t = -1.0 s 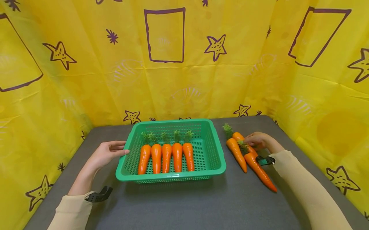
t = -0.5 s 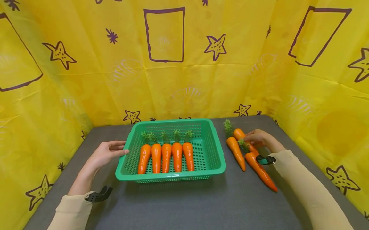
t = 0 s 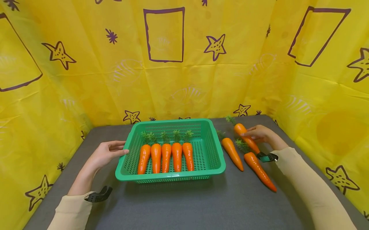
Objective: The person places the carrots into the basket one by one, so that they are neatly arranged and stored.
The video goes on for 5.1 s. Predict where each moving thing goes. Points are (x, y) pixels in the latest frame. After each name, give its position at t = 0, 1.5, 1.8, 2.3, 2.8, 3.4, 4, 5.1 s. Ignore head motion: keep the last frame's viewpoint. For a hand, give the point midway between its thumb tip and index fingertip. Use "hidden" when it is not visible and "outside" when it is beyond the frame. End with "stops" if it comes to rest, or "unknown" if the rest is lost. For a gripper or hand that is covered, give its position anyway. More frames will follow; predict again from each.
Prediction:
orange toy carrot with green top: (247, 137) (240, 129) (236, 128) (228, 128) (218, 131) (205, 135) (196, 141) (196, 151)
right hand: (244, 133) (236, 122) (232, 121) (223, 122) (212, 126) (199, 132) (189, 138) (191, 146)

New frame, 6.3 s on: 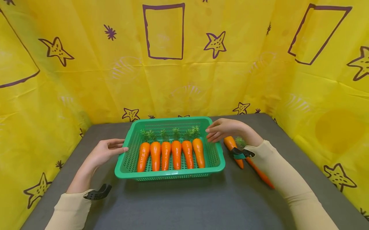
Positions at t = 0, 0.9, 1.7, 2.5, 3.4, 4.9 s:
orange toy carrot with green top: (259, 171) (259, 171) (259, 171) (259, 171) (259, 168) (253, 161)
right hand: (205, 132) (232, 134) (250, 142) (257, 154) (253, 159) (248, 153)

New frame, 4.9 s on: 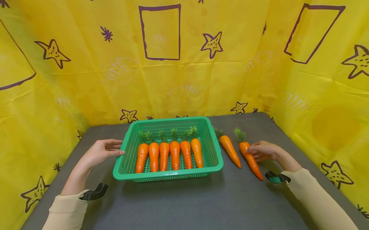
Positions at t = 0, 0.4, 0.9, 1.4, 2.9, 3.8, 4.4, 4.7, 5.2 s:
orange toy carrot with green top: (251, 160) (248, 153) (241, 144) (233, 139) (193, 134) (174, 144) (168, 151) stops
right hand: (245, 152) (243, 143) (236, 136) (228, 131) (188, 126) (168, 139) (165, 146) (167, 145) (172, 140)

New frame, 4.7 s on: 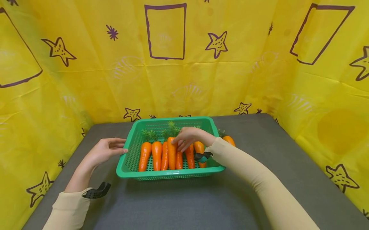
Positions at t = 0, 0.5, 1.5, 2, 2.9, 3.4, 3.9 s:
orange toy carrot with green top: (230, 142) (230, 142) (230, 142) (230, 142) (230, 142) (230, 142) (234, 151)
right hand: (170, 145) (175, 140) (194, 127) (211, 123) (232, 133) (233, 141) (229, 144)

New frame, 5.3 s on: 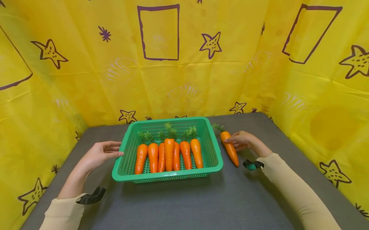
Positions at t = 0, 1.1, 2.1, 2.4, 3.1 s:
orange toy carrot with green top: (230, 148) (225, 133) (197, 136) (190, 140) hidden
right hand: (226, 141) (220, 125) (191, 128) (185, 134) unknown

